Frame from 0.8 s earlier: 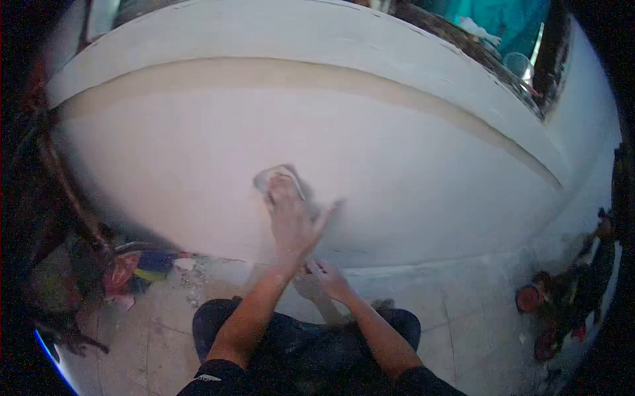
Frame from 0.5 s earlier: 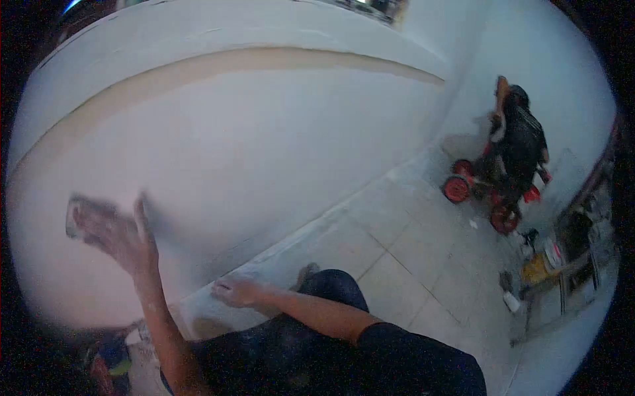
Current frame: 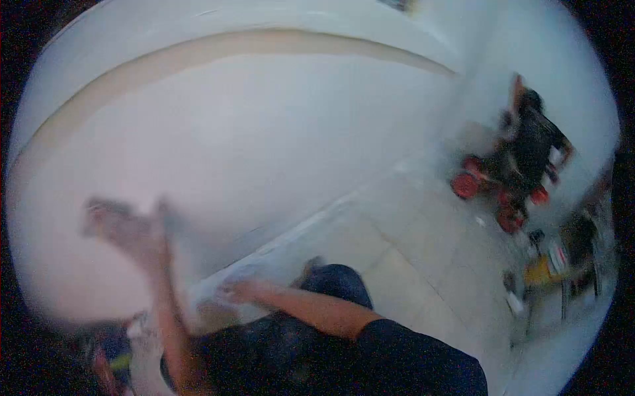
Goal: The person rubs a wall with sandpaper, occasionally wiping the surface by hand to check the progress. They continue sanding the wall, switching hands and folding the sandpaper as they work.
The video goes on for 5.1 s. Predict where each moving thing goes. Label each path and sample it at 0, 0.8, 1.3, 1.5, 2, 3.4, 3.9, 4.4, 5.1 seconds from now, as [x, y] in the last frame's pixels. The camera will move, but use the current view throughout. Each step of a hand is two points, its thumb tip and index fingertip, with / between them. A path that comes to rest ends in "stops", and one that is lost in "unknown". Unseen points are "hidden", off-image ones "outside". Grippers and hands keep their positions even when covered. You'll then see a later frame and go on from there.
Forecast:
folded gray sandpaper: [103, 218] [83, 214] [68, 224] [125, 248] [114, 256] [124, 240] [125, 231] [108, 227] [76, 230]
left hand: [158, 197]/[99, 201] [131, 199]/[84, 197] [117, 198]/[65, 208] [171, 233]/[122, 234] [159, 229]/[106, 239] [159, 227]/[114, 226] [165, 219]/[121, 212] [150, 211]/[103, 207] [106, 194]/[65, 201]
right hand: [221, 292]/[222, 285] [226, 305]/[221, 295] [224, 302]/[222, 290] [221, 306]/[214, 298] [220, 305]/[218, 296] [227, 305]/[225, 300] [232, 312]/[229, 307] [235, 314]/[231, 307] [248, 305]/[243, 299]

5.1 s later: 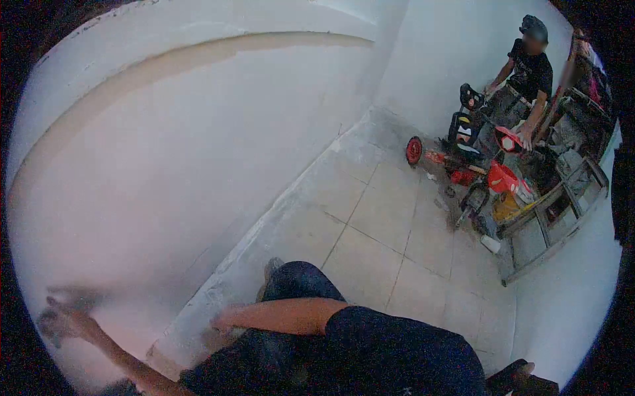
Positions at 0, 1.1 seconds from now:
folded gray sandpaper: [56, 323] [90, 193]
right hand: [231, 324]/[225, 319] [265, 143]/[262, 170]

